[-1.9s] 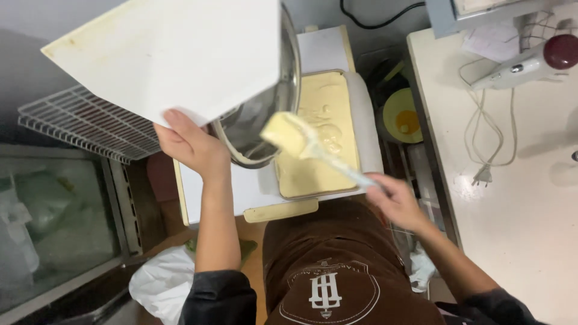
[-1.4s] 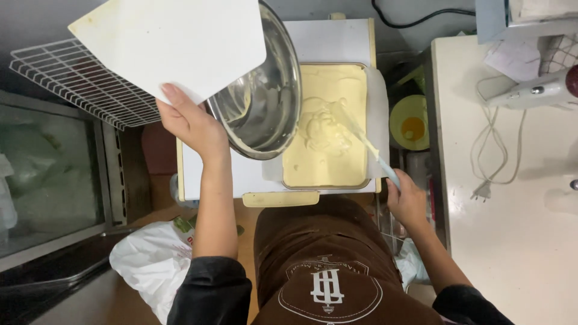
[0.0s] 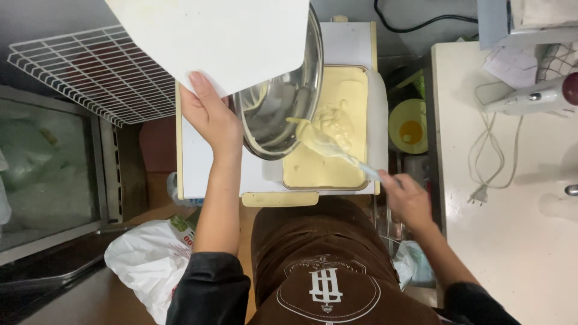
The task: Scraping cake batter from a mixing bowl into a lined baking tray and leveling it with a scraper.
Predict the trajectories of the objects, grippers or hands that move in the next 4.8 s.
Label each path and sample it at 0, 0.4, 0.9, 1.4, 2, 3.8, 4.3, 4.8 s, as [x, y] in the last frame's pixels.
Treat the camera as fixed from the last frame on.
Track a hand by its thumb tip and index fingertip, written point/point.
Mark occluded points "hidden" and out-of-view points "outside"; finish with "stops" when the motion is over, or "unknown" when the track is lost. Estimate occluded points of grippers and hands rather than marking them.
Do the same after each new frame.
steel mixing bowl: [280, 99] [305, 126] [294, 135] [276, 102] [227, 95] hidden hidden hidden
spatula with light blue handle: [339, 153] [371, 102] [334, 148] [344, 153] [369, 147] hidden hidden hidden
white plastic dough scraper: [217, 41] [286, 46] [329, 52] [212, 64] [136, 72] hidden hidden hidden
left hand: [195, 80]/[207, 67] [236, 77]/[256, 77] [266, 84]/[278, 101] [206, 67]/[222, 72] [139, 113]/[150, 104] unknown
right hand: [387, 181]/[381, 172] [404, 124]/[401, 112] [374, 177]/[365, 163] [379, 192]/[373, 182] [391, 180]/[394, 171] [377, 233]/[378, 226] outside outside

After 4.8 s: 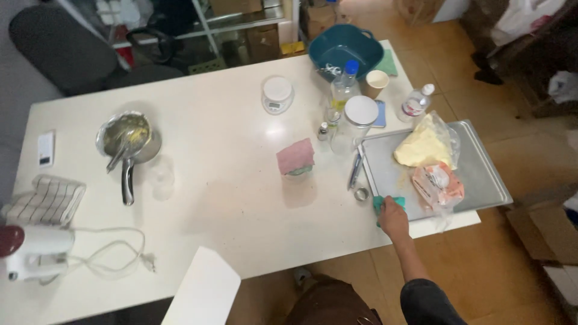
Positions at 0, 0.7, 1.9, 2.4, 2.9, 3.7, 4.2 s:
right hand: [383, 208]/[386, 207] outside outside outside outside outside outside

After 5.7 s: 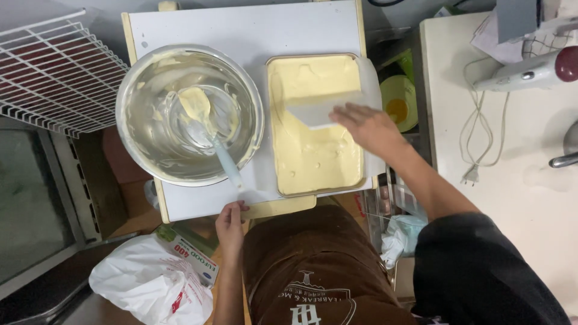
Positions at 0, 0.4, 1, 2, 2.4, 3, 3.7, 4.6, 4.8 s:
white plastic dough scraper: [321, 112] [331, 173] [314, 103] [319, 181] [330, 176] [332, 200] [329, 177] [322, 144] [321, 145]
right hand: [344, 118]/[332, 114] [367, 174]/[344, 172] [342, 108]/[329, 104] [343, 191]/[325, 185] [357, 185]/[340, 176] [355, 215]/[341, 206] [350, 186]/[333, 178] [341, 159]/[336, 148] [341, 157]/[336, 147]

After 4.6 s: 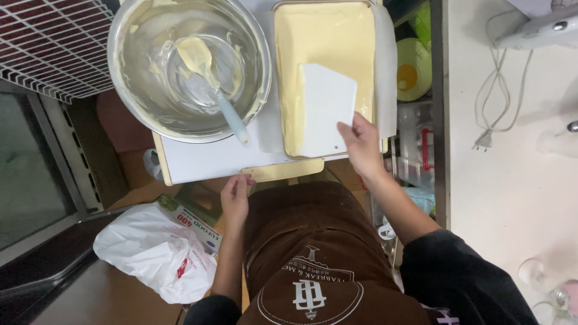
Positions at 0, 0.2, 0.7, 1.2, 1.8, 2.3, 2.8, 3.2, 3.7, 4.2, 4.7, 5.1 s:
steel mixing bowl: [190, 63] [190, 63] [190, 63] [190, 63] [190, 63] [190, 63] [195, 75] [205, 76] [222, 80] [227, 97] [238, 87] [238, 57]
spatula with light blue handle: [216, 89] [216, 89] [216, 89] [216, 89] [216, 89] [216, 89] [221, 99] [236, 95] [250, 103] [252, 122] [264, 115] [266, 100]
white plastic dough scraper: [326, 109] [325, 112] [379, 102] [333, 131] [333, 58] outside [361, 77] [355, 83] [316, 88] [355, 48] [370, 71] [357, 70]
left hand: [242, 177]/[251, 177] [241, 177]/[249, 177] [244, 178]/[252, 177] [240, 179]/[250, 182] [238, 183]/[245, 181] [229, 179]/[238, 176] [170, 144]/[180, 130] [178, 145]/[189, 129] [192, 153]/[201, 136] [188, 169]/[200, 151] [190, 162]/[206, 144] [165, 153]/[185, 129]
right hand: [345, 126]/[340, 114] [345, 126]/[340, 115] [393, 114]/[392, 102] [360, 119]/[345, 112] [352, 43]/[342, 41] outside [378, 76]/[373, 76] [368, 89]/[360, 88] [337, 101]/[332, 97] [370, 70]/[370, 64] [363, 99]/[370, 90] [357, 96]/[361, 96]

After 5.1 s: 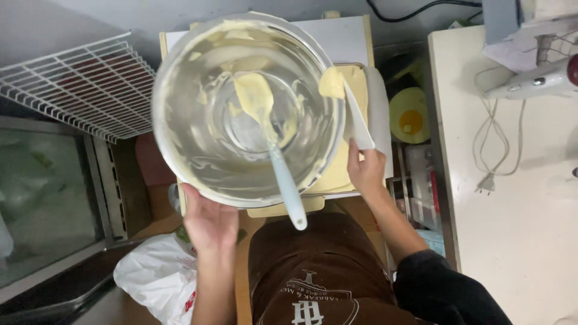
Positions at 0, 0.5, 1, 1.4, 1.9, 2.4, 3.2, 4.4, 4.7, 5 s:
steel mixing bowl: [249, 110] [250, 90] [263, 91] [264, 93] [265, 93] [271, 82] [325, 82] [287, 83] stops
spatula with light blue handle: [272, 144] [293, 129] [309, 138] [343, 194] [304, 133] [308, 101] [381, 142] [319, 139] [310, 144] [320, 138]
white plastic dough scraper: [358, 117] [338, 100] [358, 65] [264, 87] [231, 107] [236, 96] hidden [279, 120] [274, 133] [275, 138]
left hand: [179, 186]/[199, 165] [165, 93]/[187, 92] [181, 96]/[202, 95] [200, 115]/[213, 116] [229, 125]/[217, 125] [234, 119]/[226, 124] [288, 124]/[262, 160] [246, 111]/[236, 105] [253, 116]/[241, 113] [249, 132]/[237, 115]
right hand: [358, 140]/[361, 140] [375, 85]/[369, 72] [380, 57]/[373, 40] [274, 112]/[277, 93] [246, 158]/[246, 139] [330, 166]/[336, 136] [399, 164]/[397, 152] [362, 166]/[354, 152] [347, 171]/[338, 156] [363, 161]/[351, 145]

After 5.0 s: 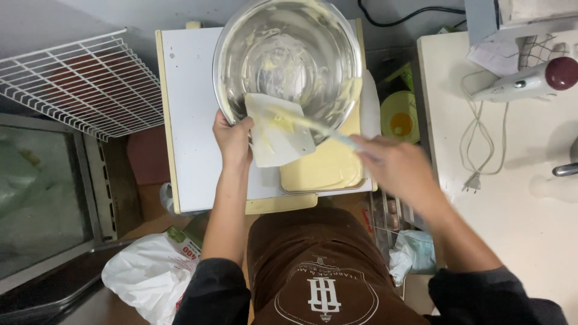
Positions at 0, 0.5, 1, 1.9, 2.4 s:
steel mixing bowl: [287, 70] [271, 70] [248, 76] [217, 95] [220, 97]
spatula with light blue handle: [323, 129] [379, 118] [376, 127] [355, 134] [373, 121]
white plastic dough scraper: [277, 129] [284, 121] [269, 125] [232, 105] [227, 100]
left hand: [251, 123]/[240, 105] [223, 104]/[219, 92] [206, 107]/[194, 99] [180, 127]/[173, 130] [167, 125]/[173, 122]
right hand: [367, 152]/[354, 135] [421, 152]/[418, 137] [402, 158]/[401, 145] [387, 168]/[385, 155] [393, 164]/[391, 151]

